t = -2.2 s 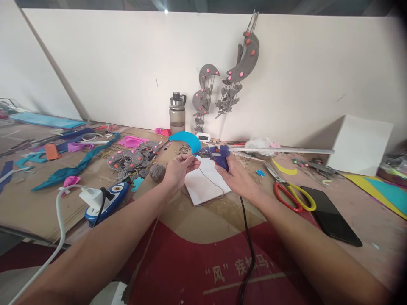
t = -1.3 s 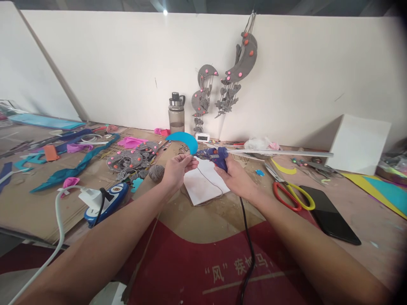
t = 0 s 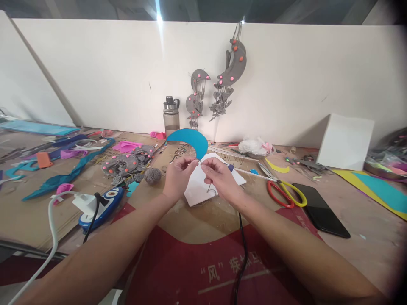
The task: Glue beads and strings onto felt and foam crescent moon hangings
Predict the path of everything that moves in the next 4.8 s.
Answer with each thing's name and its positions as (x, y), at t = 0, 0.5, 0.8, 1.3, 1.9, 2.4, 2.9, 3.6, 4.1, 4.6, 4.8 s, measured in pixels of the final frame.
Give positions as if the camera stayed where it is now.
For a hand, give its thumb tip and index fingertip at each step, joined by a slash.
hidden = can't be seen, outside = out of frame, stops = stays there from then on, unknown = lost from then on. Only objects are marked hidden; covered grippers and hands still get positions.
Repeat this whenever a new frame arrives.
blue foam crescent moon: (192, 138) (195, 140) (202, 146) (210, 153) (216, 150) (216, 151) (217, 152) (198, 141) (198, 147) (196, 149) (197, 152)
dark blue hot glue gun: (228, 168) (228, 168) (228, 168) (228, 168) (228, 168) (228, 168) (228, 168) (228, 168) (220, 166) (227, 140) (224, 142)
gray yarn strand: (211, 186) (214, 185) (213, 185) (214, 185) (214, 185) (214, 185) (209, 182) (203, 179) (202, 182) stops
left hand: (198, 162)/(197, 163) (202, 163)/(200, 168) (204, 166)/(202, 173) (207, 170)/(205, 172) (205, 165)/(206, 170) (204, 165)/(202, 168) (204, 166)/(202, 169) (185, 154)/(184, 157) (187, 156)/(185, 160) stops
right hand: (201, 165)/(203, 167) (205, 162)/(209, 169) (205, 165)/(203, 161) (207, 169)/(206, 164) (208, 163)/(208, 164) (207, 164)/(206, 165) (210, 164)/(208, 168) (207, 169)/(206, 175) (221, 175)/(227, 176) (226, 154)/(225, 151) (218, 152)/(224, 150)

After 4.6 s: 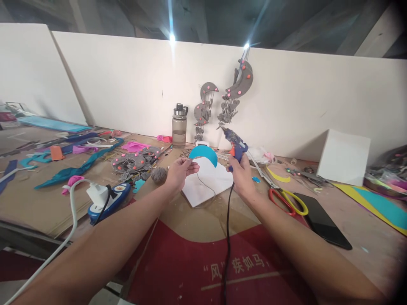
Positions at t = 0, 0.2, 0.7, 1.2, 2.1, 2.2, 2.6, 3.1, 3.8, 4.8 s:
blue foam crescent moon: (203, 152) (204, 155) (199, 155) (202, 156) (201, 156) (201, 156) (199, 149) (212, 147) (222, 154) (227, 160)
dark blue hot glue gun: (235, 142) (232, 142) (214, 164) (212, 167) (213, 168) (213, 168) (219, 164) (217, 171) hidden hidden
gray yarn strand: (205, 184) (205, 184) (204, 184) (205, 183) (205, 184) (206, 184) (203, 182) (206, 185) (208, 190) (218, 191)
left hand: (194, 157)/(192, 162) (193, 161)/(193, 164) (196, 162)/(193, 166) (195, 163)/(195, 167) (193, 164)/(195, 166) (193, 163)/(194, 166) (189, 157)/(190, 161) (200, 157)/(198, 162) (204, 162)/(204, 164) (213, 170)/(210, 175)
right hand: (231, 158)/(230, 155) (225, 155)/(230, 154) (211, 172)/(212, 164) (210, 176)/(211, 169) (211, 176)/(212, 167) (211, 176)/(212, 168) (217, 169)/(215, 169) (218, 168)/(222, 171) (206, 171)/(210, 163) (214, 167)/(213, 169)

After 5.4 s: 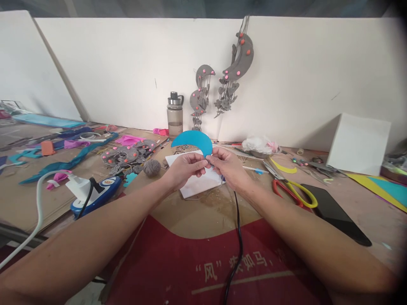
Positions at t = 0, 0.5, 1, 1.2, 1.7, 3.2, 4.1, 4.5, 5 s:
blue foam crescent moon: (196, 138) (195, 136) (186, 133) (179, 128) (186, 141) (183, 140) (181, 139) (179, 139) (181, 129)
dark blue hot glue gun: (222, 176) (222, 176) (222, 176) (222, 176) (222, 150) (209, 158) (210, 159) (212, 158) (213, 164)
gray yarn strand: (209, 171) (206, 162) (202, 172) (201, 176) (202, 180) stops
left hand: (209, 161)/(208, 164) (204, 157)/(201, 162) (195, 150)/(195, 154) (189, 146)/(190, 151) (196, 159)/(193, 162) (193, 157)/(190, 160) (189, 156)/(188, 158) (188, 154)/(187, 157) (191, 150)/(190, 153)
right hand: (206, 156)/(208, 158) (207, 157)/(208, 159) (205, 162)/(204, 169) (216, 153)/(218, 157) (223, 161)/(225, 160) (208, 168)/(208, 159) (209, 169)/(209, 160) (210, 167)/(211, 159) (216, 163)/(223, 163)

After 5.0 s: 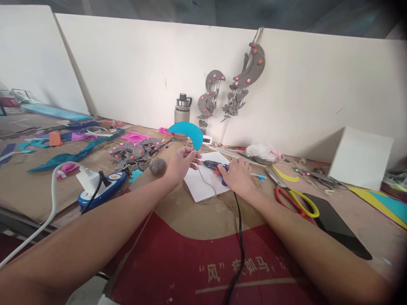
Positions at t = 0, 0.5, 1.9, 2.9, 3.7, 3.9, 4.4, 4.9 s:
blue foam crescent moon: (189, 130) (206, 137) (208, 142) (220, 152) (224, 150) (225, 150) stops
gray yarn strand: (205, 180) (213, 191) (215, 190) (215, 190) (215, 187) (215, 187) (218, 188) (218, 189)
left hand: (198, 151)/(197, 155) (206, 160)/(206, 162) (213, 162)/(208, 170) (214, 167)/(212, 167) (212, 161)/(209, 167) (212, 161)/(209, 166) (211, 162)/(207, 165) (212, 162)/(211, 166)
right hand: (220, 165)/(227, 167) (209, 164)/(213, 162) (213, 162)/(215, 162) (212, 165)/(214, 159) (213, 162)/(214, 161) stops

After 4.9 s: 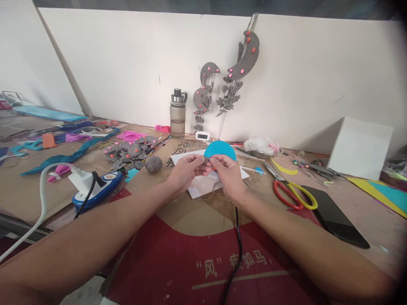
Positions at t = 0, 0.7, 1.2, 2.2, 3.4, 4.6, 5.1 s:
blue foam crescent moon: (220, 148) (197, 149) (197, 139) (206, 143) (204, 139) (221, 145) (224, 146)
gray yarn strand: (215, 185) (215, 185) (215, 185) (214, 184) (214, 184) (218, 184) (207, 181)
left hand: (208, 158)/(207, 162) (214, 163)/(208, 163) (209, 158)/(205, 161) stops

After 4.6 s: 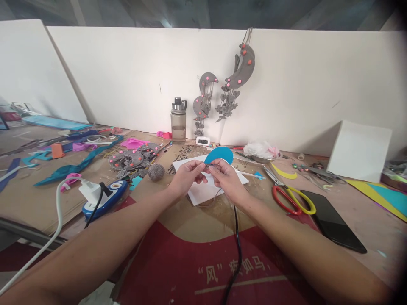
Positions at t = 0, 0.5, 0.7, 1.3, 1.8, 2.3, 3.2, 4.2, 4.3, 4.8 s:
blue foam crescent moon: (220, 154) (223, 155) (222, 155) (198, 137) (203, 144) (205, 154) (201, 152) stops
dark blue hot glue gun: hidden hidden hidden (213, 165) (216, 167) (216, 169) (226, 163) (215, 163) stops
gray yarn strand: (218, 192) (208, 188) (204, 187) (192, 183) (195, 184) stops
left hand: (208, 164)/(206, 169) (208, 164)/(207, 169) (211, 166)/(209, 171) (186, 148)/(186, 151) (190, 153)/(191, 157) (193, 161)/(195, 164) (189, 160)/(190, 162) (194, 160)/(193, 165) stops
right hand: (209, 165)/(210, 167) (210, 167)/(210, 168) (210, 167)/(210, 168) (211, 165)/(214, 168) (223, 162)/(226, 167) (225, 165)/(227, 169) (223, 168)/(225, 167) (209, 173)/(210, 168) stops

